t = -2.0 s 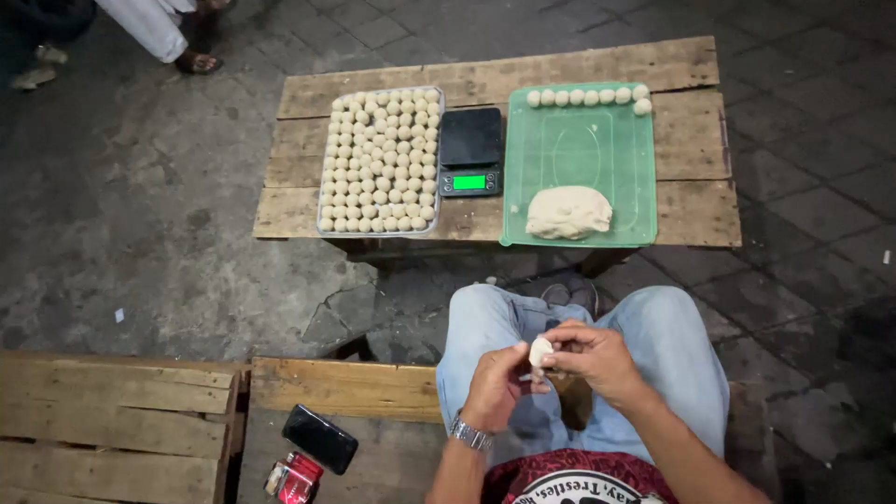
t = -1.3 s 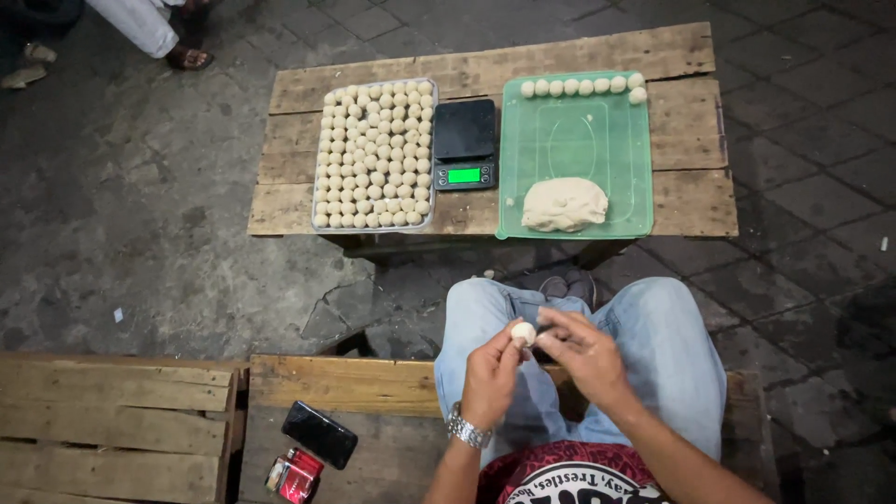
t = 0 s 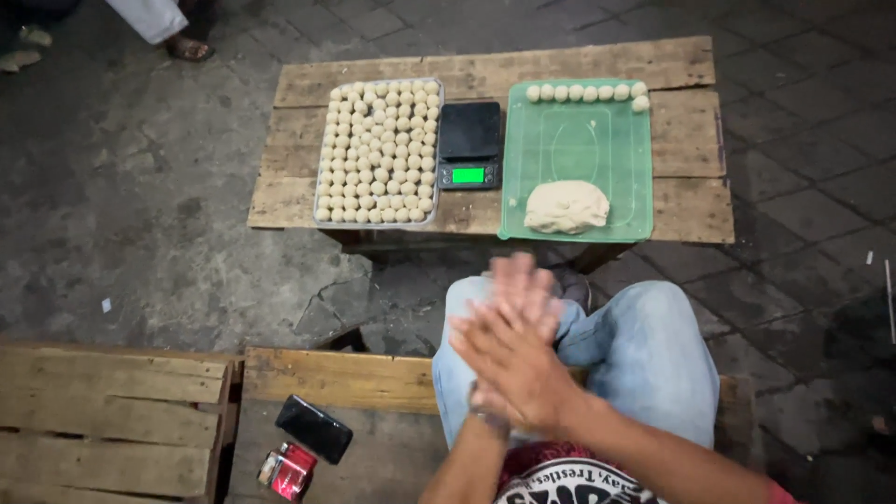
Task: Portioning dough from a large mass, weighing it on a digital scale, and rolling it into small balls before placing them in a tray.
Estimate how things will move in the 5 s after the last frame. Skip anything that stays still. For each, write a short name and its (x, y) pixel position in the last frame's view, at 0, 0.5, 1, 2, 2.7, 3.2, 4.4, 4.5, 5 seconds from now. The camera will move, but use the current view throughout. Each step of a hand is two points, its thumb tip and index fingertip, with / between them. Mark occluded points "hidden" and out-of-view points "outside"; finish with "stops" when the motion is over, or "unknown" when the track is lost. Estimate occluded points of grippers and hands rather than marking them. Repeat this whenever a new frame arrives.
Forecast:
small dough ball: hidden hidden (520, 313) hidden (559, 280) (588, 213) (623, 104) stops
left hand: (466, 322)/(496, 259) (471, 312)/(497, 327) (510, 292)/(508, 255) (522, 286)/(537, 269) (558, 293)/(539, 253) (593, 219)/(581, 202) (614, 132)/(611, 112) (605, 184)/(612, 149) (566, 226)/(589, 195)
right hand: (495, 339)/(485, 284) (484, 332)/(476, 295) (566, 275)/(539, 229) (506, 290)/(491, 232) (562, 289)/(569, 268) (701, 290)/(708, 288) (713, 315)/(717, 309) (710, 280)/(721, 273) (593, 222)/(593, 202)

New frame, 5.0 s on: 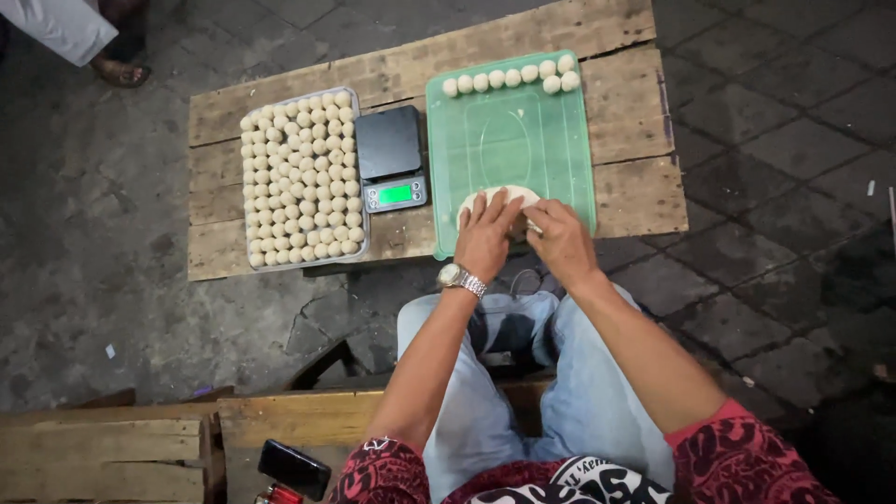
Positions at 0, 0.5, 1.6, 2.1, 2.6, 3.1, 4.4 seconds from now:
small dough ball: hidden hidden (521, 255) (473, 256) (386, 142) (388, 134) (388, 134)
left hand: (503, 237)/(521, 201) (510, 234)/(527, 207) (521, 273)/(511, 242) (475, 268)/(465, 247) (384, 152)/(379, 133) (438, 260)/(442, 269) (515, 313)/(509, 312)
right hand: (529, 232)/(524, 211) (544, 210)/(554, 200) (525, 246)/(534, 241) (504, 266)/(505, 250) (580, 281)/(579, 273) (576, 277)/(575, 271) (538, 219)/(539, 202)

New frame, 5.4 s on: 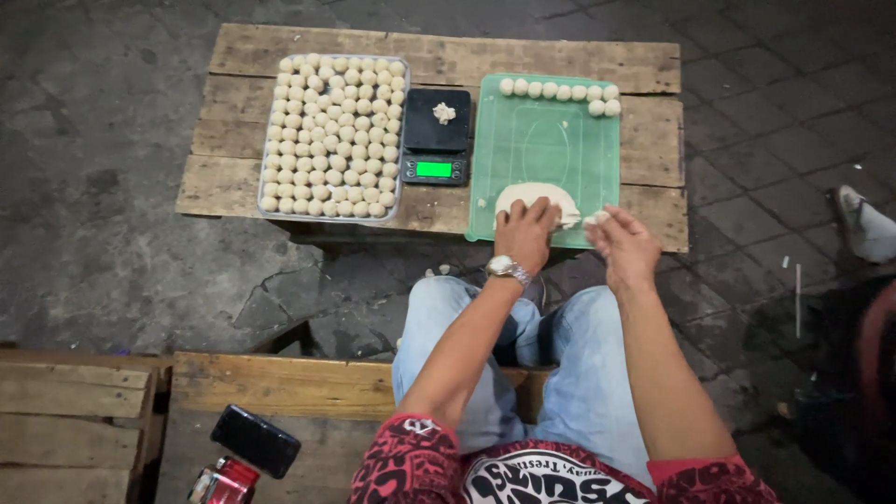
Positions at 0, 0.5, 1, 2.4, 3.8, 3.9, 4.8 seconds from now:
small dough ball: (444, 113) (444, 113) (444, 113) (444, 113) (430, 103) (439, 98) (507, 323)
tiny pinch of dough: (595, 218) (528, 244) (474, 253) hidden hidden hidden hidden
left hand: (545, 233)/(557, 211) (524, 249)/(518, 227) (477, 256)/(472, 237) (508, 268)/(498, 286) (436, 107)/(427, 109) (445, 104)/(438, 106) (500, 319)/(499, 314)
right hand: (598, 217)/(605, 207) (531, 245)/(534, 240) (504, 213)/(506, 206) (591, 233)/(590, 225) (526, 289)/(524, 286) (528, 282)/(527, 279) (519, 335)/(523, 321)

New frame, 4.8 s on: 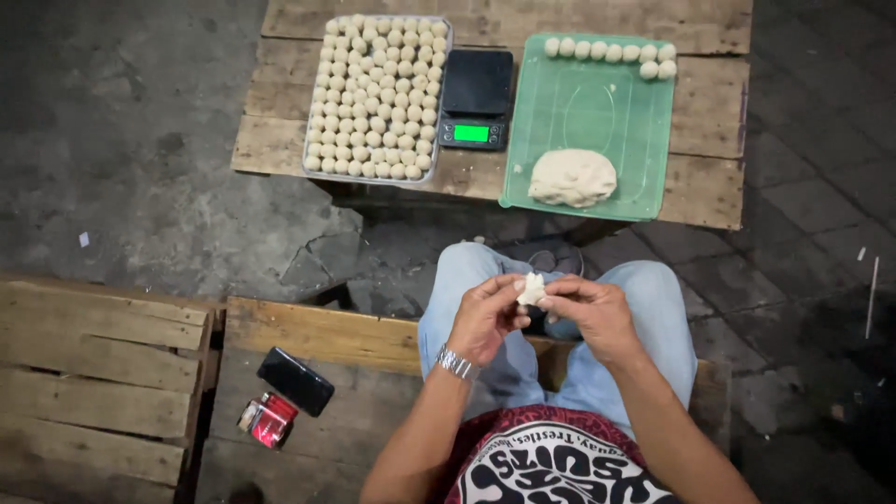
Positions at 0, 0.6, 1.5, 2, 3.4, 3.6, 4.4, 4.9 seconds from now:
small dough ball: (531, 290) (545, 288) (581, 301) (552, 288) (529, 303) (532, 305) hidden hidden
left hand: (523, 285)/(523, 281) (537, 294)/(547, 297) (568, 302)/(584, 307) (544, 289)/(550, 274) (536, 268)/(555, 254) (536, 270)/(552, 266) (510, 273)/(550, 275) (539, 275)/(556, 255)
right hand: (541, 301)/(545, 289) (551, 293)/(554, 280) (579, 307)/(582, 290) (560, 300)/(570, 274) (522, 312)/(528, 303) (503, 314)/(509, 268) (469, 379)/(462, 305) (498, 334)/(485, 269)

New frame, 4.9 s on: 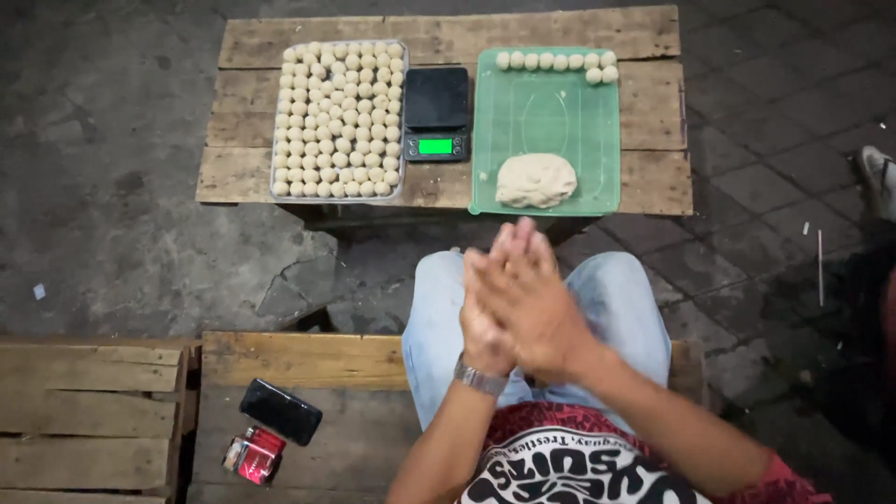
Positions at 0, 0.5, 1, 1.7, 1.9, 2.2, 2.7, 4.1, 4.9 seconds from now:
small dough ball: hidden hidden hidden (513, 298) (526, 294) (530, 314) (584, 193) (578, 81) (578, 81)
left hand: (513, 276)/(526, 256) (520, 280)/(519, 256) (453, 289)/(490, 239) (482, 271)/(521, 255) (503, 288)/(513, 261) (537, 324)/(534, 297) (500, 285)/(493, 261) (456, 243)/(453, 242) (513, 232)/(516, 208)
right hand: (478, 333)/(460, 272) (508, 273)/(498, 227) (477, 331)/(461, 275) (505, 326)/(512, 285) (521, 306)/(527, 280) (534, 306)/(526, 303) (586, 193)/(584, 182) (557, 115)/(561, 101) (561, 197)/(568, 183)

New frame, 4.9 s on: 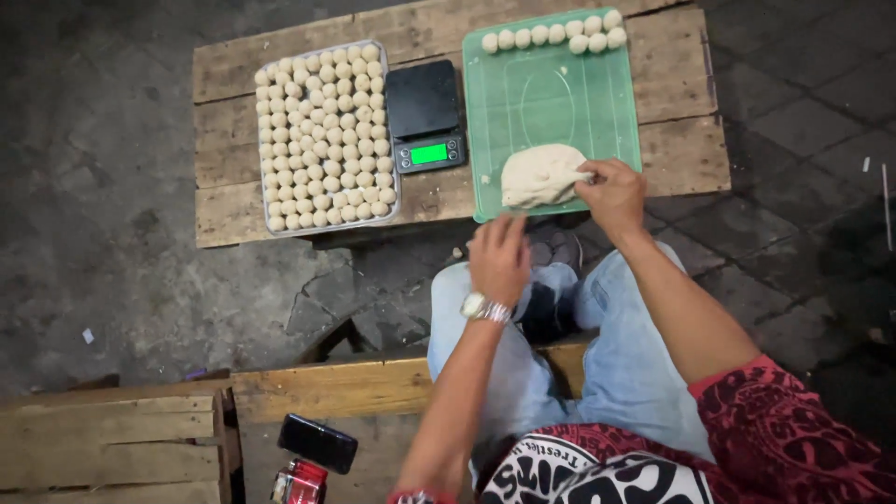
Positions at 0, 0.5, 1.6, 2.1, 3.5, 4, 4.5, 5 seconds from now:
small rough dough piece: hidden (577, 185) (635, 191) (558, 267) (430, 119) stops
left hand: (525, 241)/(525, 216) (561, 191)/(572, 172) (575, 211)/(569, 182) (551, 283)/(548, 271) (459, 296)/(453, 277) (467, 289)/(461, 274) (470, 290)/(469, 278) (557, 220)/(566, 185)
right hand: (575, 186)/(581, 170) (586, 177)/(596, 168) (635, 197)/(650, 183) (560, 289)/(567, 267) (448, 100)/(442, 85) (548, 193)/(549, 171) (579, 189)/(579, 174) (588, 173)/(596, 168)

